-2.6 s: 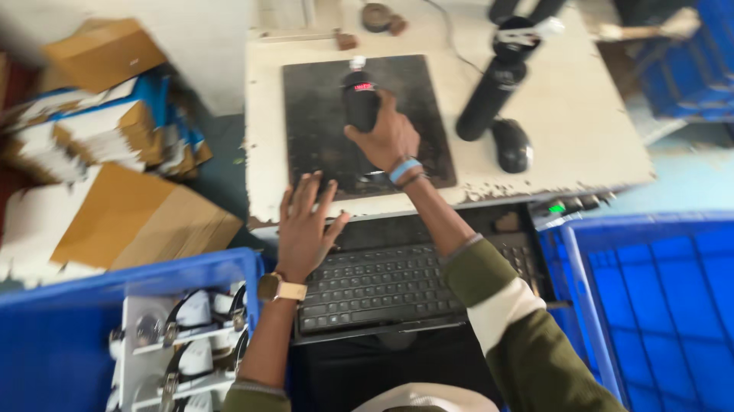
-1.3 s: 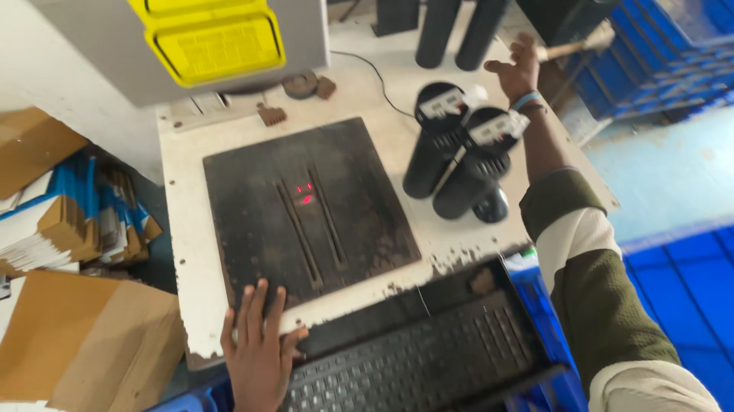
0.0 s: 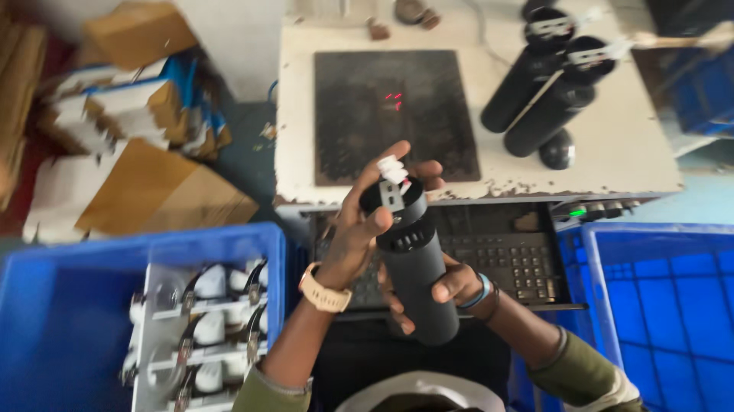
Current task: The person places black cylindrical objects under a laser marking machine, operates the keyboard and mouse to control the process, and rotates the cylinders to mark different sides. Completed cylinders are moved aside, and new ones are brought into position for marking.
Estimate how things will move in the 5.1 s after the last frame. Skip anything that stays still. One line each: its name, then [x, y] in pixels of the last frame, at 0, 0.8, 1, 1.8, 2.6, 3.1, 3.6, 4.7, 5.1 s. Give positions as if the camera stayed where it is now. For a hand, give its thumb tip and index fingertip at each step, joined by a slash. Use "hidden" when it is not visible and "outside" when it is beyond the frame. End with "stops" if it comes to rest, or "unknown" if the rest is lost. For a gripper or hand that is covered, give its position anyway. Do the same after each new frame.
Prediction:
black cylindrical light fixture: [413, 261] [410, 246] [410, 163] [386, 118] [393, 119] [393, 122] [394, 121] [403, 128] [416, 201]
left hand: [376, 228]/[396, 172] [385, 213]/[371, 165] [410, 223]/[380, 155] [398, 184]/[371, 149] [389, 169]/[377, 136] [392, 173]/[378, 139] [391, 173]/[378, 140] [372, 150]/[341, 109] [420, 170]/[422, 117]
right hand: [444, 293]/[383, 273] [388, 266]/[426, 216] [393, 177]/[430, 150] [370, 121]/[405, 108] [408, 169]/[418, 134] [411, 172]/[421, 134] [414, 170]/[421, 135] [380, 151]/[426, 96] [390, 228]/[423, 161]

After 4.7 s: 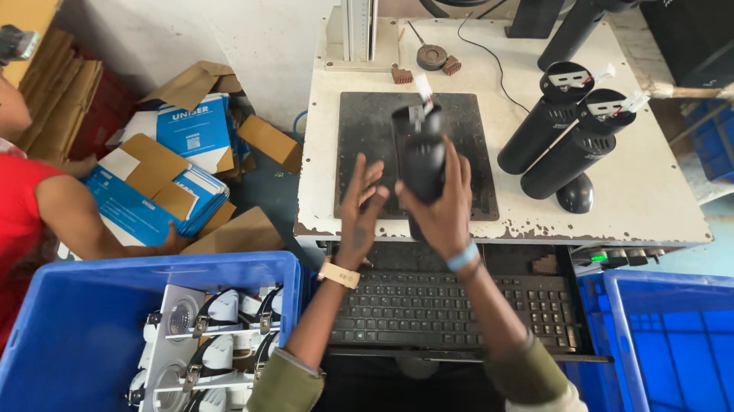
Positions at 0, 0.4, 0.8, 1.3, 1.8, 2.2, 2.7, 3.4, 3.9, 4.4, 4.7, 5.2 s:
black cylindrical light fixture: [421, 166] [432, 241] [435, 252] [441, 258] [437, 255] [435, 267] [431, 253] [416, 157] stops
left hand: [391, 187]/[363, 147] [438, 210]/[441, 160] [457, 211]/[452, 181] [469, 239]/[460, 198] [461, 225]/[452, 202] [448, 248]/[445, 228] [399, 205]/[398, 154] [416, 211]/[389, 170] [407, 203]/[403, 169] stops
right hand: [399, 188]/[445, 139] [405, 264]/[441, 201] [407, 270]/[452, 215] [414, 273]/[460, 215] [411, 268]/[450, 219] [408, 289]/[448, 226] [407, 251]/[442, 205] [399, 148]/[424, 144] [419, 203]/[435, 167] [425, 205]/[436, 172] stops

